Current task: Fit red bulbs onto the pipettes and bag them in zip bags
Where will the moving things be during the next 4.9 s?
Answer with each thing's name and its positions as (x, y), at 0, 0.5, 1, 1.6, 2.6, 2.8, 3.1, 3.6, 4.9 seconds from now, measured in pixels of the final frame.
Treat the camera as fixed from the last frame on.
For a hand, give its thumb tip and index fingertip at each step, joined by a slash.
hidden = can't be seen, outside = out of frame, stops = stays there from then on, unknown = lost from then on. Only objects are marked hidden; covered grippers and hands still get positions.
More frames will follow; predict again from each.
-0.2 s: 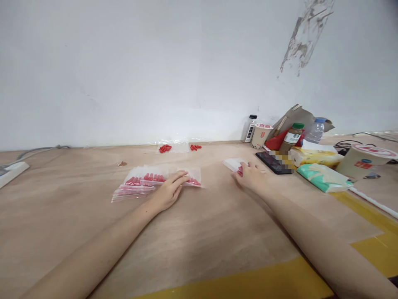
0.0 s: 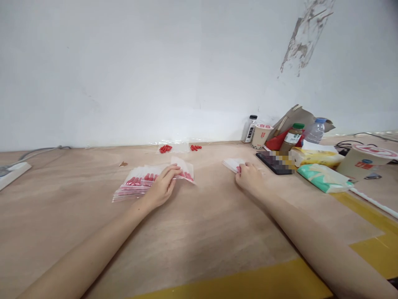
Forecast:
zip bag of red-bulb pipettes: (182, 170) (159, 175) stops
zip bag of red-bulb pipettes: (237, 167) (203, 173) (193, 175) (194, 175) (194, 177) (195, 176) (194, 176) (195, 177) (167, 174)
left hand: (174, 177)/(182, 173) (160, 189)/(161, 181) (187, 190)/(192, 186) (186, 187)/(188, 187) (185, 187)/(186, 189) (184, 187)/(187, 189) (185, 188)/(185, 191) (183, 188)/(183, 193) (170, 179)/(173, 179)
right hand: (240, 172)/(239, 170) (207, 184)/(198, 181) (208, 184)/(204, 179) (208, 184)/(209, 186) (201, 185)/(200, 186) (192, 187)/(193, 188) (192, 189)/(195, 190) (212, 184)/(210, 185) (236, 176)/(234, 176)

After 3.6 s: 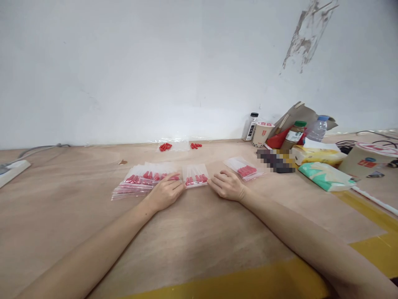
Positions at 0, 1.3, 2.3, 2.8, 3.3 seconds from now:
zip bag of red-bulb pipettes: (195, 175) (167, 172) (164, 175) stops
zip bag of red-bulb pipettes: (243, 168) (235, 166) (201, 177) stops
left hand: (183, 186)/(183, 191) (170, 178)/(173, 177) (194, 191)/(199, 186) (188, 189)/(190, 191) (189, 187)/(188, 190)
right hand: (212, 182)/(210, 183) (236, 174)/(235, 175) (207, 194)/(198, 182) (213, 184)/(213, 186) (215, 181)/(216, 186)

